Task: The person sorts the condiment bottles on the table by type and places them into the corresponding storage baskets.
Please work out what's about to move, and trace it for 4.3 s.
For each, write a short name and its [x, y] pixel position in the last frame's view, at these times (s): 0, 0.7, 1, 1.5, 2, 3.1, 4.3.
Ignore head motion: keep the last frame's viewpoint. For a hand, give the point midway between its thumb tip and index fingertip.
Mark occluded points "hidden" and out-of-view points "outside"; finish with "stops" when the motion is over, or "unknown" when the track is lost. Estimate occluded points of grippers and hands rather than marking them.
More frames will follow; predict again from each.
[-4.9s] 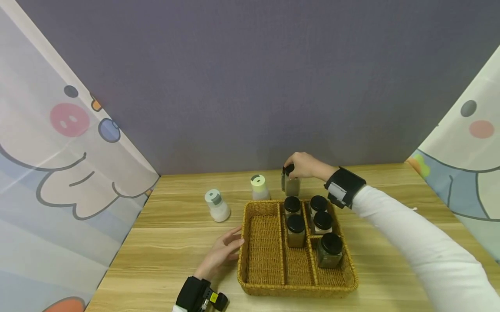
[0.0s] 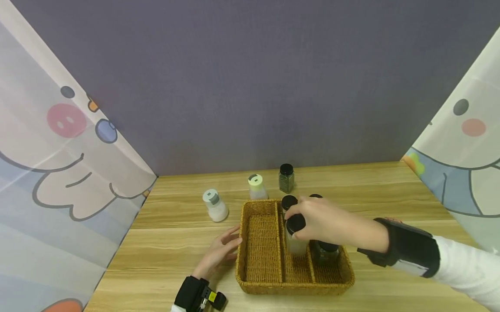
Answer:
black-lidded jar of brown spice: [296, 235] [297, 244] [297, 247] [294, 249] stops
right hand: [289, 233] [292, 248] [292, 250] stops

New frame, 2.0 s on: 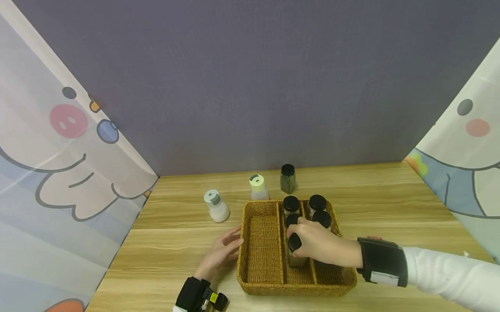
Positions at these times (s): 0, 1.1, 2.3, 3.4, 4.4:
right hand: [291, 254] [290, 255] [290, 254] [288, 227] [292, 184]

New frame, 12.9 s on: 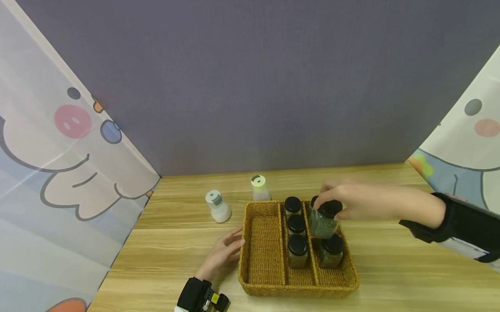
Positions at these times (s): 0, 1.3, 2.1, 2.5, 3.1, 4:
black-lidded jar of green herbs: [325, 219] [333, 244] [340, 251] [342, 256] [342, 265] [338, 271]
right hand: [327, 220] [337, 246] [344, 254] [347, 258] [347, 272] [342, 281]

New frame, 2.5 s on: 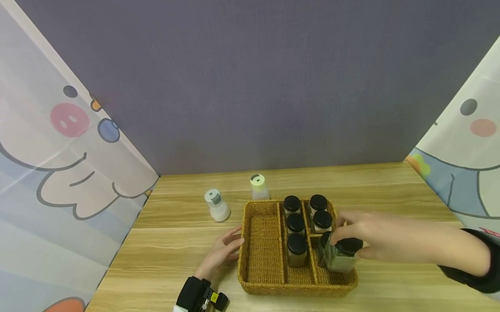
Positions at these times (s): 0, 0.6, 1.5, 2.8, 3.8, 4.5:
black-lidded jar of green herbs: [342, 255] [341, 264] [337, 270] stops
right hand: [346, 258] [347, 271] [342, 280] [340, 287] [340, 288] [337, 285]

